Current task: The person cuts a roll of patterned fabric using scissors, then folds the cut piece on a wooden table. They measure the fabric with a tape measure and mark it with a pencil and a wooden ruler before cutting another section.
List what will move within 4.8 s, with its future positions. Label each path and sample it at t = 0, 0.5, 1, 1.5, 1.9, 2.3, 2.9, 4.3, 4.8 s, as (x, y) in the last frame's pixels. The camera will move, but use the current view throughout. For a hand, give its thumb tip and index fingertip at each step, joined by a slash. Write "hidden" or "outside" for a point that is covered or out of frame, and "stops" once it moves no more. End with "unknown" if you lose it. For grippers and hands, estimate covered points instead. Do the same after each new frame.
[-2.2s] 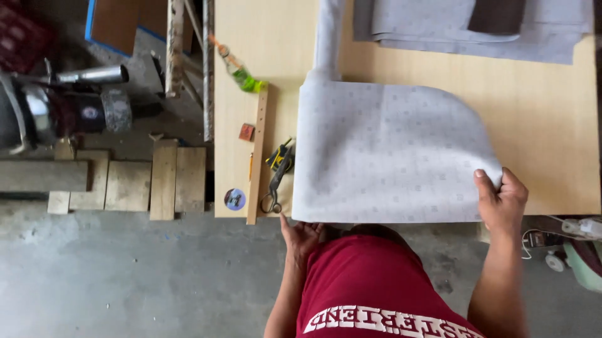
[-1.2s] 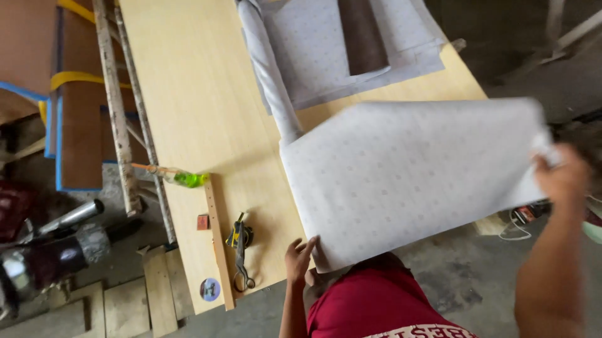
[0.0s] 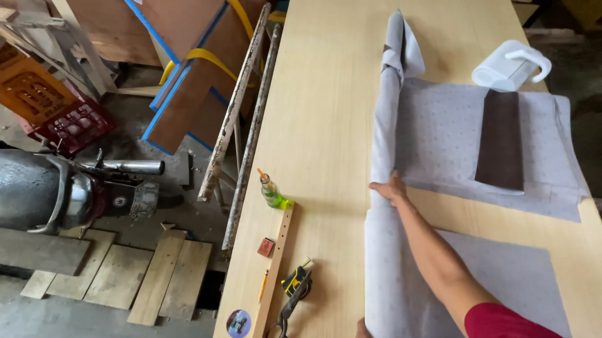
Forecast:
roll of grey patterned fabric: (388, 249) (346, 239) (360, 246) (398, 266) (422, 275) (428, 280) (382, 261) (427, 271) (451, 263)
right hand: (370, 184)/(393, 173) (321, 180)/(337, 166) (470, 258)/(515, 259) (556, 292)/(568, 310) outside (556, 295)/(568, 290) (355, 208)/(354, 206) outside (578, 320)/outside

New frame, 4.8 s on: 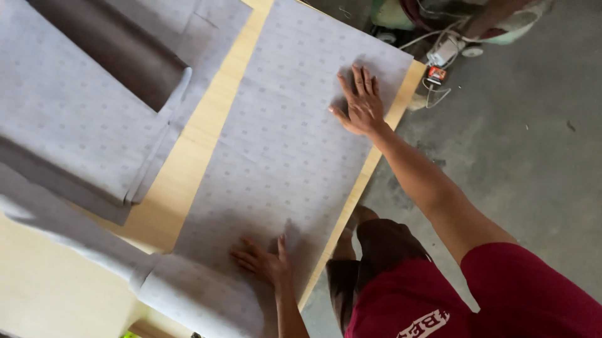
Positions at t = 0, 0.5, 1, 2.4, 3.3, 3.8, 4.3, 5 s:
roll of grey patterned fabric: (235, 216) (239, 217) (234, 214) (243, 206) (249, 237) (259, 235) (239, 249) (239, 249)
left hand: (281, 236)/(242, 239) (283, 255)/(241, 262) (284, 252)/(241, 260) (285, 253)/(243, 259) (262, 262)/(231, 273) (226, 249)/(200, 262) outside outside
right hand: (330, 108)/(339, 75) (334, 110)/(342, 78) (335, 111)/(342, 77) (335, 110)/(345, 75) (353, 103)/(352, 99) (351, 103)/(349, 95) unknown

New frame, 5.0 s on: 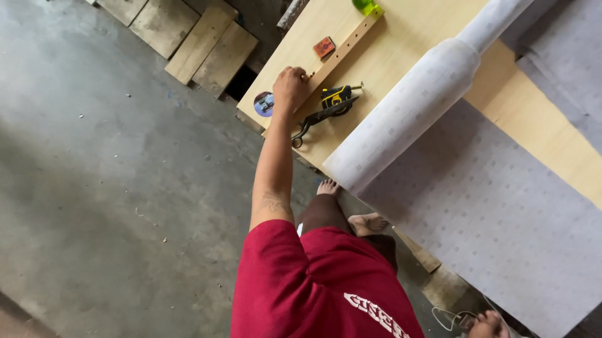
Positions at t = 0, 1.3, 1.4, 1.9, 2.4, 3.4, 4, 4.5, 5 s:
yellow pencil: (307, 77) (445, 251) (447, 255) (440, 262) (450, 268) hidden hidden hidden (552, 335)
black metal scissors: (318, 117) (321, 119) (323, 116) (338, 125) (328, 136) stops
yellow and black tape measure: (337, 99) (337, 99) (337, 99) (337, 99) (342, 104) (412, 270) (421, 275) (383, 233) (392, 220)
left hand: (303, 77)/(306, 80) (324, 132)/(315, 108) (318, 130)/(313, 112) (329, 134)/(325, 131) (335, 120)/(352, 94) (410, 288)/(428, 270) (420, 271)/(413, 272) (372, 222)/(360, 225) (391, 206)/(379, 206)
right hand: (484, 299)/(475, 303) (469, 246)/(454, 241) (470, 252)/(454, 246) (461, 259)/(445, 254) (455, 262)/(448, 257) (430, 264)/(423, 277) (548, 330)/(533, 326) outside (540, 312)/(531, 309)

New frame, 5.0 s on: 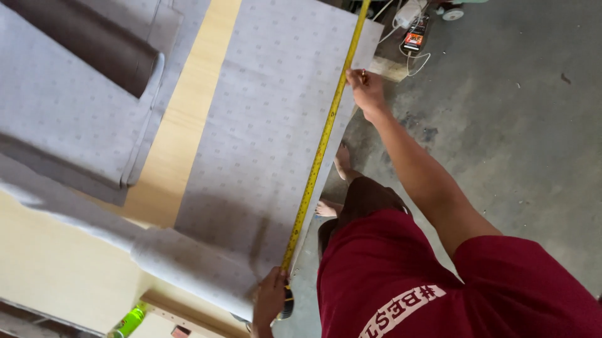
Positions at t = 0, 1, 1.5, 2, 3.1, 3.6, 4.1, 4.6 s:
roll of grey patterned fabric: (235, 202) (240, 192) (262, 216) stops
yellow pencil: (363, 76) (388, 25) (393, 45) (353, 116) (349, 121) (348, 150) (347, 179) (302, 219)
yellow and black tape measure: (284, 300) (301, 266) (303, 275) (284, 291) (282, 293) (293, 277) (301, 260) (297, 259)
left hand: (282, 273)/(286, 281) (295, 247)/(306, 255) (296, 249)/(304, 258) (285, 265)/(290, 273) (274, 266)/(281, 272) (285, 262)/(285, 261) (296, 255)/(303, 260) (297, 256)/(304, 258)
right hand: (350, 72)/(350, 81) (375, 22)/(375, 21) (388, 36)/(388, 44) (338, 113)/(352, 128) (336, 121)/(342, 131) (350, 129)/(354, 130) (333, 164)/(330, 176) (289, 216)/(301, 228)

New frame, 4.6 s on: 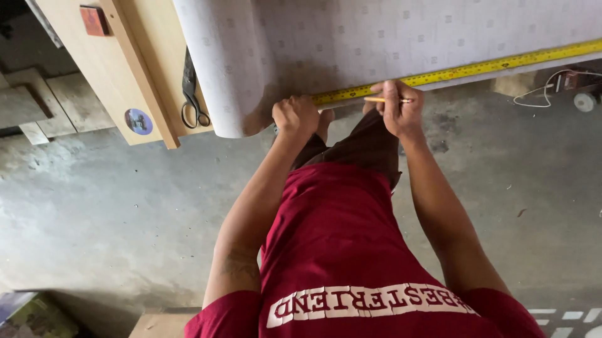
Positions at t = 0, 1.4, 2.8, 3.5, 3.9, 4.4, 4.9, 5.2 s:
yellow pencil: (388, 100) (372, 105) outside outside outside outside outside outside
yellow and black tape measure: (301, 115) (298, 119) (249, 33) outside outside outside outside outside
left hand: (305, 112)/(306, 122) (305, 113)/(306, 121) outside outside outside outside outside outside
right hand: (385, 80)/(370, 104) (363, 90)/(370, 109) outside outside outside outside outside outside

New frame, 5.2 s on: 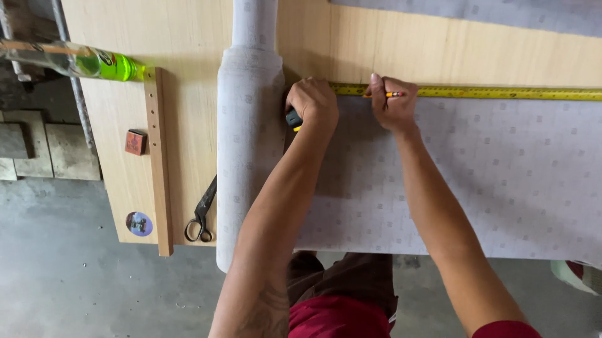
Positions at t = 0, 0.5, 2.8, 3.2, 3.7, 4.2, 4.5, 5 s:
yellow pencil: (388, 94) (382, 98) (488, 310) (465, 310) (368, 286) (358, 277) (353, 272) (350, 273)
yellow and black tape measure: (295, 117) (297, 119) (194, 180) stops
wooden ruler with holes: (158, 161) (158, 161) (164, 157) (147, 160) (298, 200) (337, 173) (340, 196) (336, 185)
left hand: (315, 104)/(313, 105) (316, 104)/(315, 106) (157, 164)/(154, 162) (151, 187)/(151, 186) (312, 236)/(301, 226) (357, 185)/(331, 178) (358, 194)/(336, 162) (353, 189)/(335, 161)
right hand: (372, 76)/(366, 97) (361, 78)/(368, 100) (482, 327)/(490, 317) (485, 301)/(456, 302) (360, 284)/(360, 296) (343, 265)/(339, 270) (345, 265)/(339, 262) (345, 266)/(339, 258)

